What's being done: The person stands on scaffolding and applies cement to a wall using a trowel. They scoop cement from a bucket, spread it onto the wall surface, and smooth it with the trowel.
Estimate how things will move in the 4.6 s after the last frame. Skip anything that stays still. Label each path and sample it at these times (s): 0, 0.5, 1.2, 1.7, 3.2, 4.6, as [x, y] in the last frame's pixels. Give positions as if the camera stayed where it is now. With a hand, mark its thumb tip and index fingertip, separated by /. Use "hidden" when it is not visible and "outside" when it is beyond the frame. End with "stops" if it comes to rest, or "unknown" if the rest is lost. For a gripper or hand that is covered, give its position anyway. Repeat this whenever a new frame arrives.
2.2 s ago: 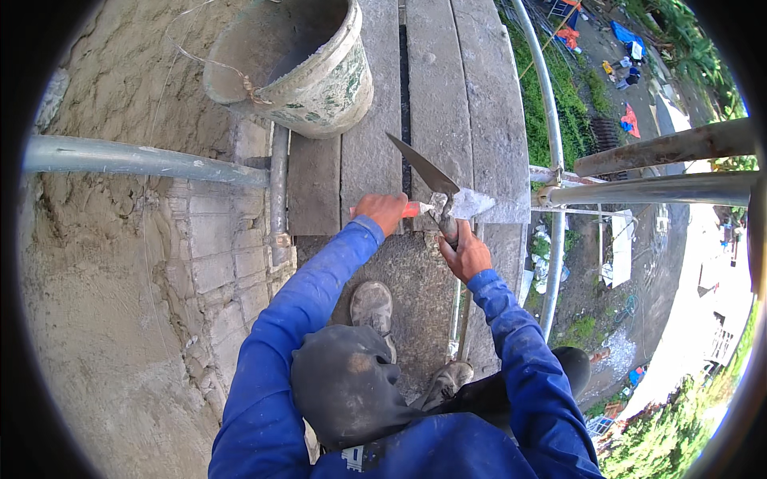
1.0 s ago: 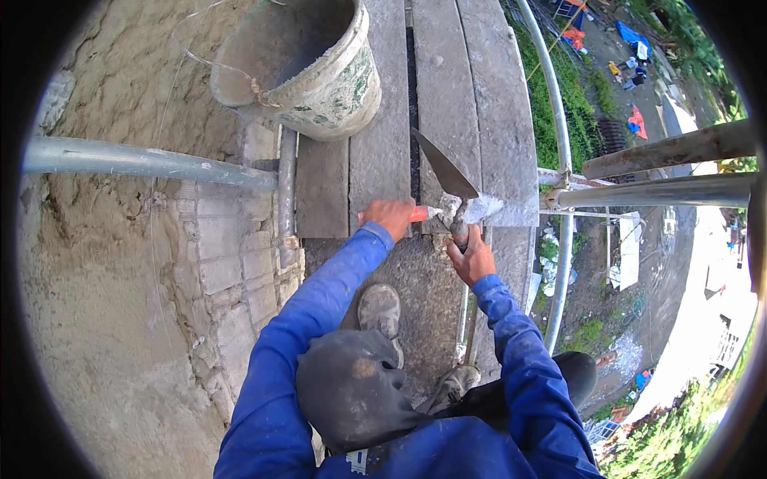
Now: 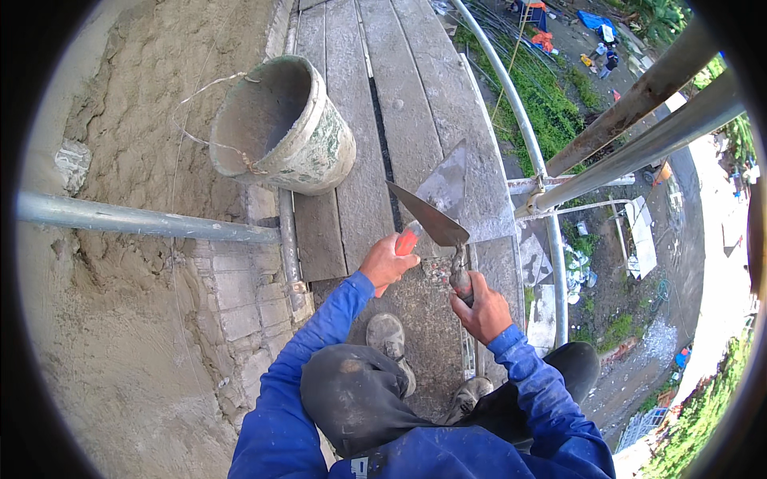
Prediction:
orange-handled trowel: [425, 206] [427, 200] [413, 208] [413, 217] [384, 225] [452, 235]
left hand: [415, 260]/[404, 252] [404, 254]/[389, 239] [402, 254]/[387, 240] [399, 258]/[384, 243] [397, 260]/[390, 255] [430, 279]/[422, 264]
right hand: [453, 297]/[469, 274] [450, 307]/[466, 282] [452, 309]/[468, 284] [449, 311]/[464, 285] [447, 308]/[460, 288] [456, 305]/[472, 289]

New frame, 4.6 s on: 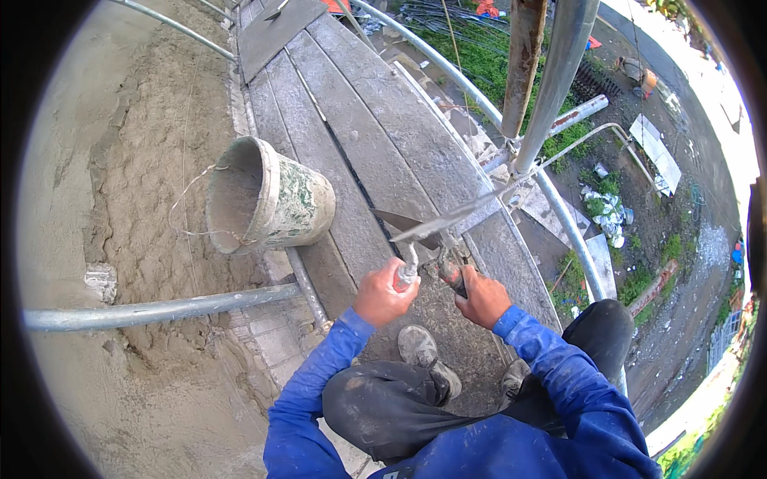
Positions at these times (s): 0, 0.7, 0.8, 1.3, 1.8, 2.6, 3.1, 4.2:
orange-handled trowel: [422, 236] [408, 227] [403, 231] [410, 238] [405, 240] [427, 234] [399, 243] [413, 234]
trowel with black and orange handle: [429, 243] [436, 246] [443, 244] [447, 243] [443, 215] [443, 210] [441, 218] [445, 227]
right hand: [457, 297]/[468, 277] [461, 293]/[466, 276] [457, 289]/[462, 277] [451, 284]/[447, 280] [450, 282]/[461, 264] [453, 280]/[465, 262] [453, 284]/[464, 268] [459, 289]/[470, 268]

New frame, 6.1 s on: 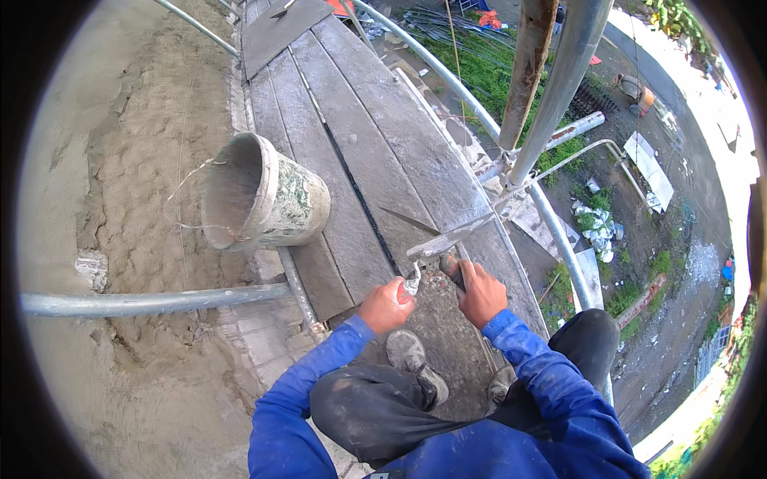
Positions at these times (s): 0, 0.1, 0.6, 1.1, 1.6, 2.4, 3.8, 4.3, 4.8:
orange-handled trowel: [424, 253] [415, 241] [424, 247] [405, 250] [417, 249] [422, 253] [414, 256] [403, 242] [358, 236]
trowel with black and orange handle: [434, 236] [437, 248] [441, 255] [432, 240] [433, 225] [436, 227] [430, 239] stops
left hand: [414, 295]/[404, 287] [415, 290]/[404, 280] [417, 297]/[408, 290] [413, 299]/[404, 292] [417, 298]/[408, 289] [422, 296]/[410, 293] [387, 290]/[378, 277] [388, 278]/[377, 265] [362, 276]/[349, 269]

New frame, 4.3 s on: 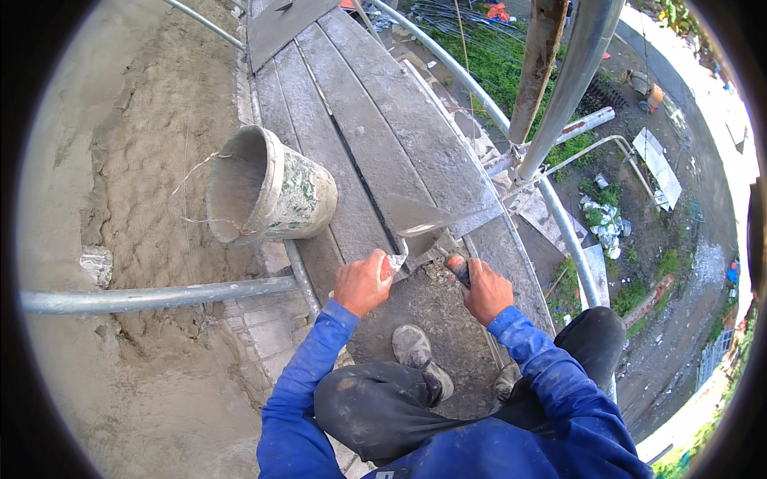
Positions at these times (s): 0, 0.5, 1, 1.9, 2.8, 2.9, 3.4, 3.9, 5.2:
orange-handled trowel: [407, 237] [362, 230] [364, 237] [348, 276] [422, 286] [417, 275] [389, 247] [408, 287] [413, 240]
trowel with black and orange handle: [434, 239] [431, 238] [427, 249] [435, 236] [446, 266] [444, 263] [445, 261] [449, 252] [445, 251]
left hand: [391, 274]/[380, 261] [365, 271]/[352, 264] [363, 274]/[353, 268] [373, 310]/[366, 309] [413, 314]/[403, 305] [406, 304]/[397, 295] [382, 285]/[377, 276] [401, 321]/[390, 314] [420, 266]/[407, 266]
right hand: [470, 286]/[474, 271] [471, 287]/[476, 271] [468, 296]/[473, 278] [459, 292]/[470, 271] [457, 288]/[459, 296] [457, 288]/[460, 296] [457, 285]/[461, 296] [460, 275]/[458, 287] [451, 273]/[449, 280]

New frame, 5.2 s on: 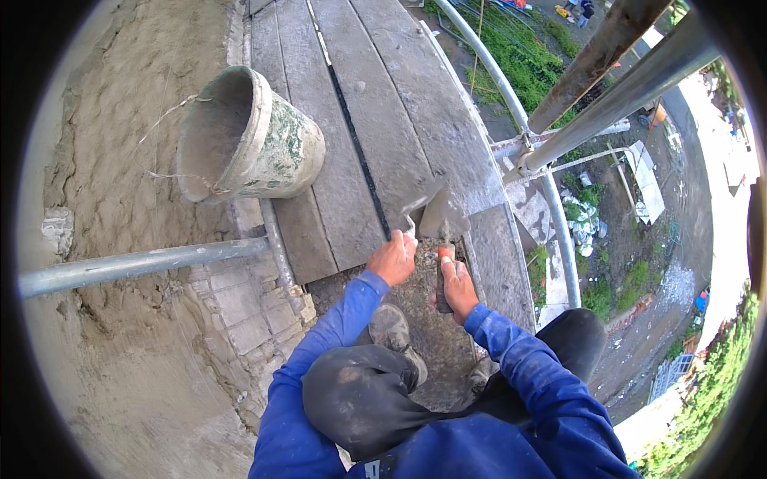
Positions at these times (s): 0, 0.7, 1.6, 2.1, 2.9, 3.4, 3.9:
orange-handled trowel: [410, 216] [336, 263] [351, 256] [347, 260] [427, 236] [228, 170] [232, 187]
trowel with black and orange handle: [443, 232] [449, 231] [453, 229] [455, 231] [398, 229] [366, 181] [253, 148]
left hand: [414, 245]/[399, 243] [358, 279]/[348, 282] [350, 282]/[367, 283] [339, 292]/[369, 293] [385, 314]/[361, 292] [295, 304]/[258, 289] [280, 263]/[243, 259]
right hand: [447, 258]/[443, 264] [456, 258]/[452, 265] [450, 262]/[451, 264] [451, 264]/[455, 266] [422, 278]/[433, 256] [353, 214]/[364, 185] [239, 135]/[259, 133]

